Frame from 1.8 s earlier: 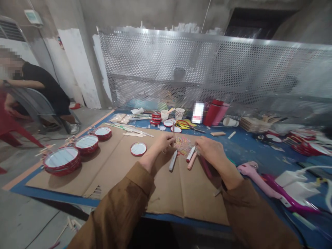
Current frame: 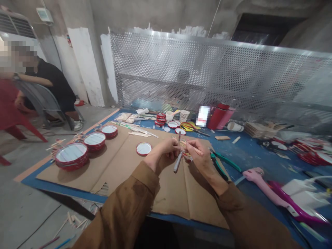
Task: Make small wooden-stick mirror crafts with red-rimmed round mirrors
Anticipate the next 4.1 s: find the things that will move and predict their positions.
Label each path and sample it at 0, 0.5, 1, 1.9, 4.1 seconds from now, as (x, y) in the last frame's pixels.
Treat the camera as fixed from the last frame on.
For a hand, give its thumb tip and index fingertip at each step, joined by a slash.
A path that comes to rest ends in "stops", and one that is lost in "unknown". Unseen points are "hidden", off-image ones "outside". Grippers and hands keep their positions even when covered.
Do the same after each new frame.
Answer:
peach-pink marker pen: (193, 148) (191, 149) (191, 150) (189, 149) (203, 150)
right hand: (186, 143)/(186, 147) (184, 145)/(183, 148) (183, 146)/(182, 148) (183, 147)/(182, 148) (201, 155)/(210, 159)

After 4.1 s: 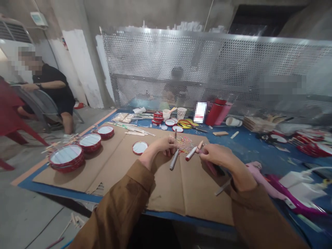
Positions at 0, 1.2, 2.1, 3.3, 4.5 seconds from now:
grey marker pen: (174, 160) (174, 160) (193, 147) hidden (199, 153)
left hand: (175, 148)/(174, 151) (174, 147)/(175, 150) (176, 144)/(175, 147) (178, 142)/(176, 147) (175, 137)/(172, 142)
right hand: (197, 151)/(206, 155) (200, 147)/(200, 148) (196, 146)/(192, 146) (183, 135)/(182, 140) (168, 140)/(167, 140)

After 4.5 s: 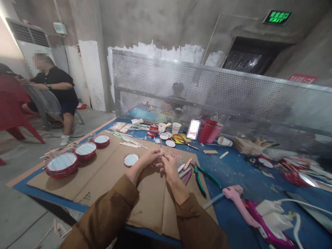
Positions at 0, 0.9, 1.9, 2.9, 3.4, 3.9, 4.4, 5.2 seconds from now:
small wooden stick craft piece: (161, 151) (164, 148) (165, 147) (166, 146) (165, 147) (165, 146) (164, 145) (154, 139)
left hand: (166, 153)/(163, 157) (167, 151)/(167, 153) (166, 151)/(167, 154) (165, 152)/(168, 155) (166, 151)/(165, 156) (165, 152)/(166, 153) (163, 150)/(164, 152) (156, 141)/(154, 145)
right hand: (159, 155)/(158, 154) (160, 154)/(160, 155) (161, 155)/(160, 156) (160, 154)/(160, 157) (162, 155)/(159, 157) (162, 158)/(159, 157) (171, 151)/(170, 149) (163, 157)/(161, 155)

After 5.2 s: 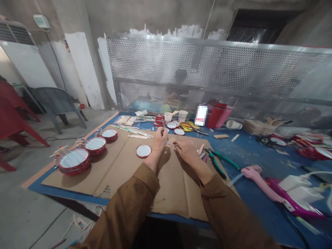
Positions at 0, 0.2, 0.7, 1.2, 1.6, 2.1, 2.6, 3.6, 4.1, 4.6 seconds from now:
small wooden stick craft piece: (163, 128) (162, 128) (164, 128) (165, 129) (168, 131) (175, 138) (175, 138) (180, 147) (179, 146) (178, 144)
grey marker pen: (202, 156) (202, 156) (202, 156) (202, 156) (202, 156) (202, 156) (202, 156) (202, 156) (194, 158) (188, 142)
left hand: (165, 130)/(165, 134) (163, 129)/(163, 132) (165, 130)/(165, 134) (166, 132)/(167, 135) (169, 135)/(169, 138) (175, 144)/(175, 146) (177, 144)/(176, 147) (183, 155)/(179, 156) (184, 155)/(180, 156) (182, 153)/(181, 153)
right hand: (174, 145)/(172, 144) (167, 145)/(165, 140) (183, 143)/(181, 144) (182, 150)/(180, 152) (182, 154)/(178, 157) (177, 147)/(175, 150) (177, 146)/(175, 151) (204, 149)/(201, 152) (203, 158)/(198, 159) (188, 144)/(189, 143)

